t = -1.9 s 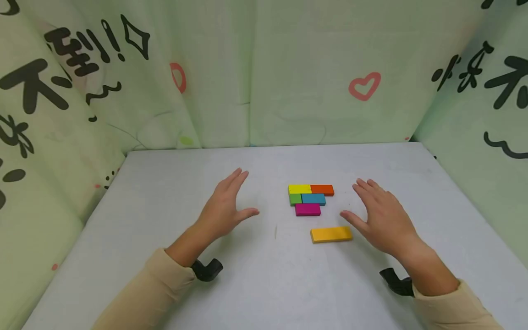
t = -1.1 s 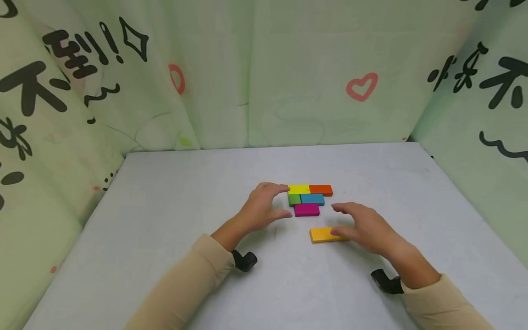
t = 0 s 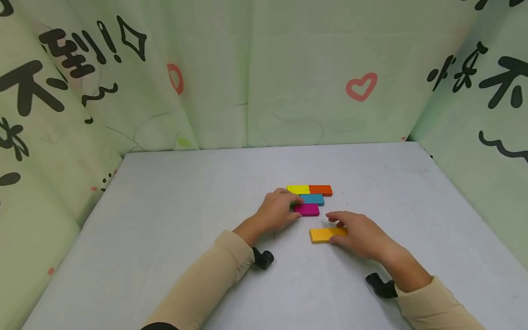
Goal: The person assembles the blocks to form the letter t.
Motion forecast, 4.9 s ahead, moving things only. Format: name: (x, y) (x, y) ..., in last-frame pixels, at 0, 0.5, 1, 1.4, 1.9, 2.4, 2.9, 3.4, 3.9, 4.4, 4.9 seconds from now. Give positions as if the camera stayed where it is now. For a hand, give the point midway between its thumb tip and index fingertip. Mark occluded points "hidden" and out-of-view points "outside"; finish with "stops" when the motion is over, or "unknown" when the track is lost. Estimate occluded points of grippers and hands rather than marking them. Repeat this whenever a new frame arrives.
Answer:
right hand: (333, 227) (335, 229) (334, 231) (335, 229) (334, 228) (335, 235) (336, 237) (335, 240) (330, 239) (325, 239) (323, 239)

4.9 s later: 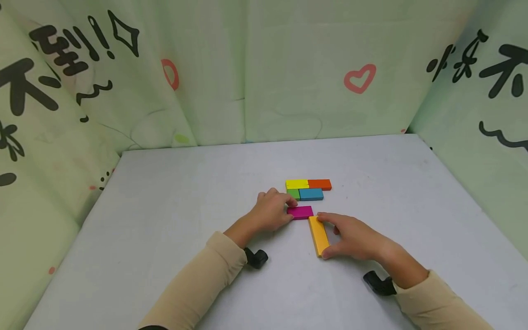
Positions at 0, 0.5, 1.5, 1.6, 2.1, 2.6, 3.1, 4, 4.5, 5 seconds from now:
blue block: (311, 194) (311, 194) (311, 194) (311, 194) (311, 194) (314, 195) (318, 196) (319, 197) (325, 201) (326, 207)
left hand: (302, 212) (303, 214) (311, 221) (312, 222) (319, 224) stops
right hand: (322, 234) (322, 233) (328, 226) (330, 221) (328, 205) (327, 204) (330, 197) (324, 196) (330, 199) (330, 205)

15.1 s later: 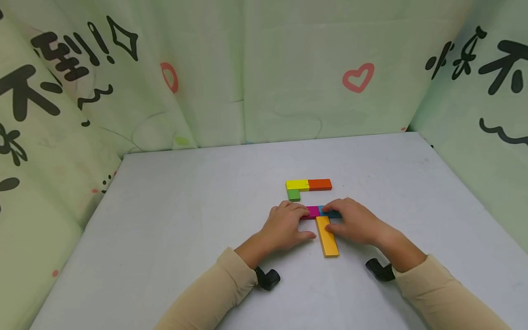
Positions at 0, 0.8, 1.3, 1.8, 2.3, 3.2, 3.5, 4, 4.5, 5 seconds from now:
left hand: (318, 223) (305, 202) (304, 192) (306, 190) (306, 189) (301, 184) (299, 184) (303, 185) (307, 185) (311, 189)

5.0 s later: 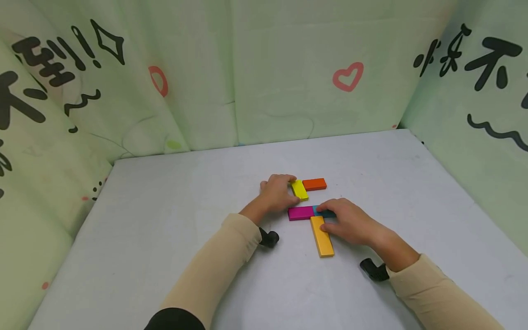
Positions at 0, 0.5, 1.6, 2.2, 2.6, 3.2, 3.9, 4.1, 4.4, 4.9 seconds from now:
bright yellow block: (300, 190) (304, 191) (307, 192) stops
left hand: (304, 189) (309, 190) (311, 191) (312, 192) stops

